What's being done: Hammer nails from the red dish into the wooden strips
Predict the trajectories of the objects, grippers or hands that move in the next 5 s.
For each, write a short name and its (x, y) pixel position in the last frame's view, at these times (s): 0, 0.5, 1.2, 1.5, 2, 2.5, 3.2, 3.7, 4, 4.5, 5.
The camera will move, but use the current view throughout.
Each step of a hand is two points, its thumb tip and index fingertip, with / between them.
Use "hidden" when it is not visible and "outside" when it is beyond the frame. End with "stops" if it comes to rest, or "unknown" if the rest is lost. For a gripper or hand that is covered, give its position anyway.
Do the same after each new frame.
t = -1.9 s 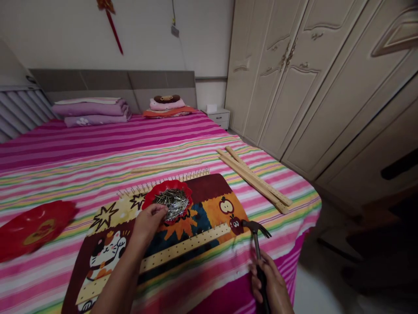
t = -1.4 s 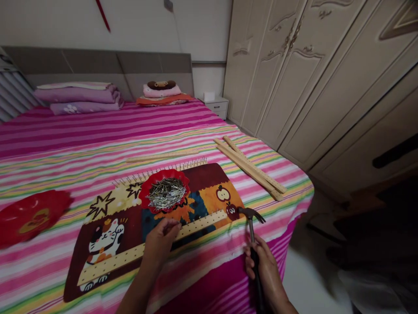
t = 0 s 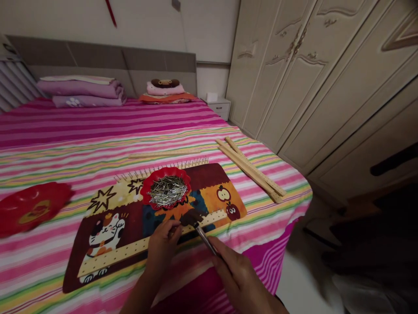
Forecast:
claw hammer with black grip: (209, 244) (201, 244) (248, 239) (248, 240) (248, 240) (247, 243) (248, 245) (247, 246) (201, 249) (191, 244) (245, 235)
small steel nail: hidden hidden hidden (165, 197) (164, 202) (169, 221) (172, 225) (175, 226) (176, 226) (175, 227) hidden
left hand: (180, 226)/(181, 227) (180, 227)/(180, 229) (166, 203)/(167, 202) (168, 200)/(168, 204) (166, 201)/(165, 202) (166, 223)/(167, 215) (173, 225)/(173, 223) (174, 227)/(176, 228) (173, 228)/(176, 230) (174, 228)/(176, 234) (164, 222)/(168, 218)
right hand: (217, 259)/(206, 235) (209, 258)/(197, 233) (250, 243)/(248, 235) (251, 242)/(248, 234) (250, 242)/(247, 235) (250, 242)/(247, 235) (249, 243)/(248, 236) (247, 250)/(246, 238) (209, 264)/(201, 240) (197, 261)/(187, 236) (244, 238)/(245, 229)

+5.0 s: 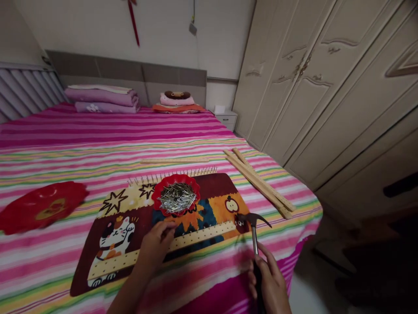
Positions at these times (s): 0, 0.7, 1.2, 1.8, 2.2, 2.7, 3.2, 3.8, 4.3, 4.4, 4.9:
claw hammer with black grip: (256, 249) (256, 252) (256, 254) (257, 259) (256, 258) (243, 256) (193, 257) (247, 249) (254, 254) stops
small steel nail: hidden (175, 200) (173, 217) (176, 235) (175, 236) (178, 236) (176, 239) hidden hidden hidden hidden
left hand: (174, 229)/(178, 225) (174, 201)/(175, 205) (174, 220)/(171, 215) (176, 234)/(174, 233) (176, 236)/(174, 237) (176, 238)/(177, 239) (175, 240)/(174, 246) (172, 240)/(175, 237) (177, 208)/(178, 210) (179, 208)/(180, 210) (174, 202)/(175, 204)
right hand: (256, 252)/(255, 243) (258, 253)/(256, 246) (256, 253)/(255, 247) (257, 254)/(254, 248) (256, 254)/(255, 248) (244, 269)/(242, 248) (202, 275)/(191, 245) (249, 253)/(248, 240) (257, 257)/(255, 249) stops

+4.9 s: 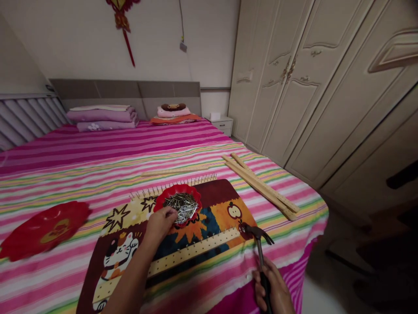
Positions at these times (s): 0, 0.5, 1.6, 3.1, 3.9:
claw hammer with black grip: (261, 261) (262, 265) (263, 268) (190, 273) (266, 266)
small steel nail: (176, 212) (172, 229) (172, 254) (171, 256) hidden
left hand: (176, 214)/(177, 215) (171, 235)/(169, 228) (173, 256)/(171, 253) (173, 256)/(173, 261) (162, 231)/(163, 230)
right hand: (264, 263)/(261, 256) (263, 263)/(261, 256) (262, 264)/(261, 256) (200, 292)/(185, 262) (266, 266)/(266, 258)

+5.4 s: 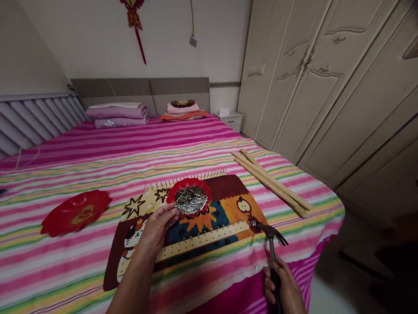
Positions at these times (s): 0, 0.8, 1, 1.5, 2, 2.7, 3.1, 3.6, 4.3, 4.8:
claw hammer with black grip: (273, 259) (274, 265) (274, 265) (275, 266) (275, 266) (274, 266) (276, 263) (202, 259) (228, 249) (276, 263)
small steel nail: (176, 207) (170, 236) (173, 239) (177, 240) (178, 241) (177, 241) (179, 242) (180, 243) (180, 242) hidden
left hand: (177, 210)/(174, 205) (172, 236)/(169, 236) (175, 239)/(172, 238) (178, 239)/(176, 240) (179, 241)/(177, 242) (177, 242)/(176, 244) (178, 243)/(178, 244) (178, 245)/(180, 246) (177, 245)/(179, 245) (173, 208)/(173, 209)
right hand: (272, 259)/(272, 252) (272, 260)/(271, 254) (272, 261)/(272, 255) (271, 261)/(272, 255) (272, 261)/(271, 254) (272, 261)/(272, 255) (274, 263)/(276, 250) (210, 273)/(197, 246) (234, 265)/(229, 242) (276, 266)/(277, 259)

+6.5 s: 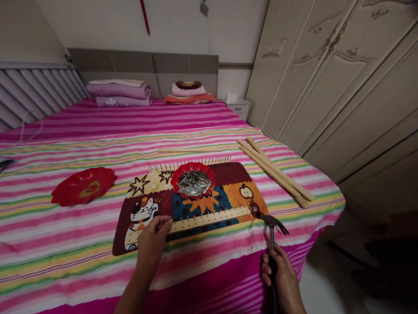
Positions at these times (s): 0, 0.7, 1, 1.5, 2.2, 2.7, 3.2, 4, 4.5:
claw hammer with black grip: (272, 249) (204, 240) (190, 238) (214, 231) (273, 244) (272, 245) (272, 248) (273, 253) (273, 253)
small steel nail: hidden hidden hidden hidden hidden (175, 183) (162, 207) (165, 222) (167, 224)
left hand: (171, 220)/(170, 220) (173, 224)/(175, 223) (173, 225)/(175, 225) (173, 225)/(175, 224) (176, 185)/(180, 183) (173, 184)/(175, 186) (165, 207)/(162, 207) (165, 222)/(163, 222) (166, 224)/(167, 225)
right hand: (271, 248)/(271, 242) (211, 254)/(202, 232) (198, 251)/(186, 228) (222, 247)/(216, 226) (273, 247)/(273, 242) (273, 247)/(271, 242) (271, 248)/(271, 243) stops

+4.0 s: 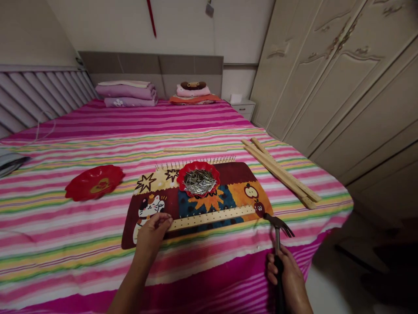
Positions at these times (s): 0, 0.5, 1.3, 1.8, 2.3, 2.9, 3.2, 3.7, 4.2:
claw hammer with black grip: (278, 252) (278, 252) (194, 235) (199, 233) (287, 244) (282, 249) (281, 251) (281, 254) (281, 255)
small steel nail: hidden hidden hidden hidden hidden hidden (177, 184) (163, 220) (166, 220)
left hand: (172, 218)/(170, 218) (173, 221)/(174, 222) (172, 223)/(173, 226) (172, 223)/(174, 225) (171, 199)/(174, 198) (183, 181)/(184, 184) (175, 189)/(176, 185) (162, 223)/(163, 219) (167, 221)/(166, 219)
right hand: (275, 248)/(277, 245) (276, 249)/(277, 244) (200, 246)/(187, 224) (207, 246)/(197, 225) (284, 245)/(286, 238) (282, 250)/(281, 246) (281, 251)/(281, 247) (279, 252)/(280, 248) (278, 252)/(280, 248)

